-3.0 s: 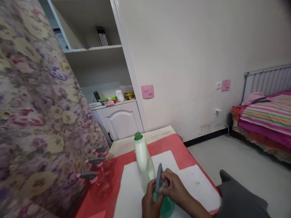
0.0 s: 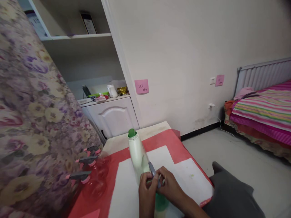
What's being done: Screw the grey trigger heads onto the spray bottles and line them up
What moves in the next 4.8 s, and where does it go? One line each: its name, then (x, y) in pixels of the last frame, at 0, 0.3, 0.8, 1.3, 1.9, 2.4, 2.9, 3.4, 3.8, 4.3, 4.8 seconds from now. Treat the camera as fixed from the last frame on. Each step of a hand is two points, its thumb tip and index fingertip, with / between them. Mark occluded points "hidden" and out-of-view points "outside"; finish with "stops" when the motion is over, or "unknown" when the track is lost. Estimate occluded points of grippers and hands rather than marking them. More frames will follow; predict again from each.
green spray bottle with grey trigger head: (160, 194) (159, 193) (159, 196) (159, 196) (159, 197) (159, 197) (158, 193) (160, 199) (135, 217) outside outside
left hand: (157, 174)/(154, 179) (157, 173)/(154, 179) (156, 175)/(155, 179) (156, 177)/(156, 180) (156, 177)/(156, 180) (156, 177)/(156, 180) (158, 197)/(155, 180) outside/(155, 188) outside/(127, 207) outside (94, 217)/outside
right hand: (156, 187)/(156, 181) (156, 187)/(157, 181) (156, 187)/(157, 179) (156, 190)/(154, 180) (156, 188)/(155, 181) (158, 189)/(156, 179) (167, 208)/(164, 186) (170, 206)/(167, 191) (171, 209)/(166, 199) (170, 208)/(166, 201) (169, 208)/(166, 202)

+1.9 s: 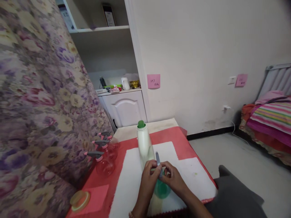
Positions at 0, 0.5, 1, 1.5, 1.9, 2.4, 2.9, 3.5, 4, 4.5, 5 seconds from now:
green spray bottle with grey trigger head: (161, 183) (161, 183) (160, 181) (162, 186) (138, 196) (96, 190) (96, 187) stops
left hand: (160, 166)/(159, 169) (160, 166)/(159, 168) (160, 183)/(158, 169) (167, 207)/(158, 176) (141, 210)/(132, 186) (105, 190)/(92, 188) (104, 188)/(89, 188) (104, 189)/(86, 190) (104, 189)/(84, 193) (110, 201)/(94, 199) (136, 208)/(134, 196)
right hand: (159, 176)/(158, 170) (160, 177)/(159, 168) (167, 195)/(166, 176) (170, 194)/(168, 180) (171, 196)/(167, 187) (170, 196)/(166, 189) (169, 196)/(166, 189) (168, 196)/(165, 189) (169, 195)/(166, 188) (167, 193)/(165, 188) (166, 192)/(164, 188)

